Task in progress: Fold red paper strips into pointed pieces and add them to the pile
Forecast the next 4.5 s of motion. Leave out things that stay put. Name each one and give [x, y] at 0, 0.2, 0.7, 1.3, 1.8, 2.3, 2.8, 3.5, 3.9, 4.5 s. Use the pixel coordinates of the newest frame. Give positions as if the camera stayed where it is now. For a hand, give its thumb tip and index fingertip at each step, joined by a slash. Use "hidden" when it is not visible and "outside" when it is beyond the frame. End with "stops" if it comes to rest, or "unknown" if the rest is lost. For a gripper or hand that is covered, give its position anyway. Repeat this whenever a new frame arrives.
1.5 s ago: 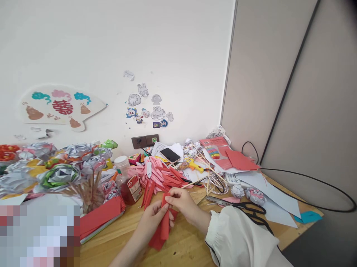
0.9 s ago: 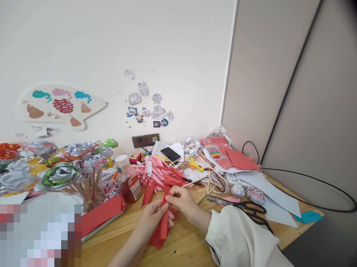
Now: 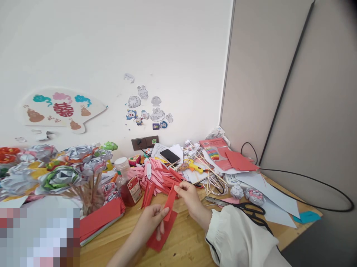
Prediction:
red paper strip: [170, 202] [170, 201] [165, 222] [165, 222] [165, 225] [166, 222] [174, 205] [167, 204] [165, 215] [163, 217]
left hand: [171, 207]/[165, 219] [169, 206]/[161, 221] [166, 202]/[164, 212] [168, 202]/[164, 213] [166, 202]/[162, 211] [166, 202]/[163, 211] [175, 214]/[171, 226] [171, 209]/[171, 201] [167, 204]/[169, 197] [167, 202]/[170, 200]
right hand: [176, 187]/[180, 193] [177, 186]/[182, 192] [166, 201]/[173, 204] [166, 202]/[173, 204] [164, 206]/[172, 207] [166, 203]/[174, 205] [176, 188]/[181, 193] [166, 199]/[167, 195] [168, 195]/[166, 197] [168, 196]/[166, 201]

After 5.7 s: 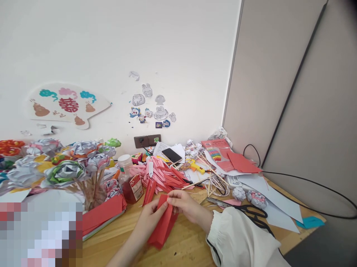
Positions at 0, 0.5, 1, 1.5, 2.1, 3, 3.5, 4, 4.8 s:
red paper strip: [165, 218] [164, 218] [164, 211] [165, 210] [163, 218] [161, 217] [164, 221] [169, 222] [172, 225]
left hand: [170, 202]/[172, 207] [171, 205]/[172, 208] [170, 204]/[171, 209] [170, 205]/[170, 210] [169, 203]/[169, 211] [169, 201]/[168, 204] [164, 197]/[164, 205] [167, 200]/[167, 206] [169, 207]/[167, 211]
right hand: [168, 200]/[167, 201] [168, 203]/[169, 201] [169, 200]/[169, 201] [168, 203]/[169, 202] [168, 203]/[172, 208] [169, 203]/[173, 210] [169, 204]/[173, 211] [172, 204]/[175, 210] [172, 208]/[176, 212]

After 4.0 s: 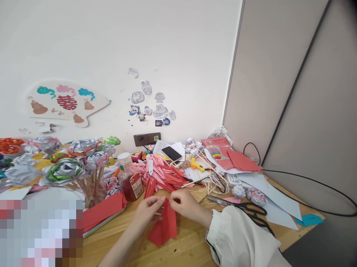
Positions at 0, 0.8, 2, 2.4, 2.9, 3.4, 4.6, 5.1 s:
red paper strip: [168, 220] [172, 222] [174, 224] [174, 222] [175, 222] [166, 193] [166, 207] [165, 205]
left hand: [167, 198]/[167, 204] [169, 204]/[167, 209] [167, 199]/[165, 207] [168, 201]/[167, 207] [170, 205]/[168, 203] [161, 196]/[155, 195] [169, 200]/[170, 202] [169, 199]/[170, 199]
right hand: [172, 202]/[175, 208] [172, 205]/[175, 210] [167, 209]/[171, 210] [166, 208]/[171, 209] [167, 207]/[170, 208] [173, 190]/[174, 188] [168, 197]/[169, 199] [173, 189]/[170, 197]

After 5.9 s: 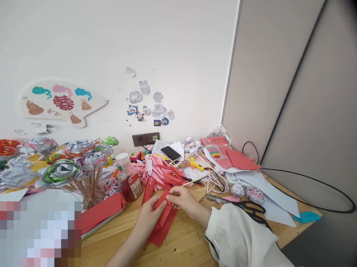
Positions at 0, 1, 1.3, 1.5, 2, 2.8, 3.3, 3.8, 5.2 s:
red paper strip: [163, 211] [162, 208] [162, 209] [162, 209] [163, 210] [162, 208] [161, 207] [163, 209] [167, 217]
right hand: [167, 196]/[168, 199] [167, 195]/[169, 199] [167, 196]/[168, 199] [168, 197]/[169, 199] [167, 198]/[170, 201] [166, 198]/[171, 207] [165, 200]/[169, 209] [169, 199]/[174, 206] [170, 200]/[174, 205]

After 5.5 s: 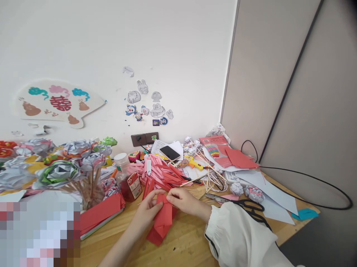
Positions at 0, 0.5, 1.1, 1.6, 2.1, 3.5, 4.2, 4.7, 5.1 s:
red paper strip: [163, 216] [165, 218] [165, 220] [167, 216] [165, 216] [167, 210] [165, 191] stops
left hand: [167, 202]/[166, 194] [165, 199]/[163, 201] [166, 201]/[163, 205] [164, 200]/[161, 207] [163, 198]/[160, 206] [167, 208]/[164, 219] [162, 196]/[158, 199] [164, 197]/[159, 199] [163, 200]/[163, 190]

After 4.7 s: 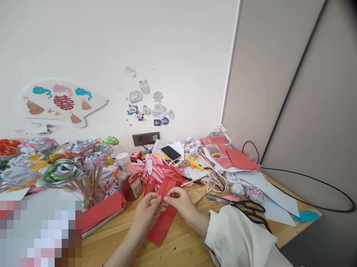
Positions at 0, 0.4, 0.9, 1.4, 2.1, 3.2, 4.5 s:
left hand: [165, 196]/[160, 198] [164, 200]/[163, 190] [165, 202]/[164, 205] [167, 201]/[163, 206] [166, 201]/[166, 195] [166, 196]/[161, 188] [163, 197]/[162, 193]
right hand: [166, 198]/[167, 197] [166, 199]/[169, 198] [168, 203]/[171, 202] [168, 204]/[170, 202] [166, 204]/[168, 202] [165, 199]/[167, 183] [167, 195]/[168, 192]

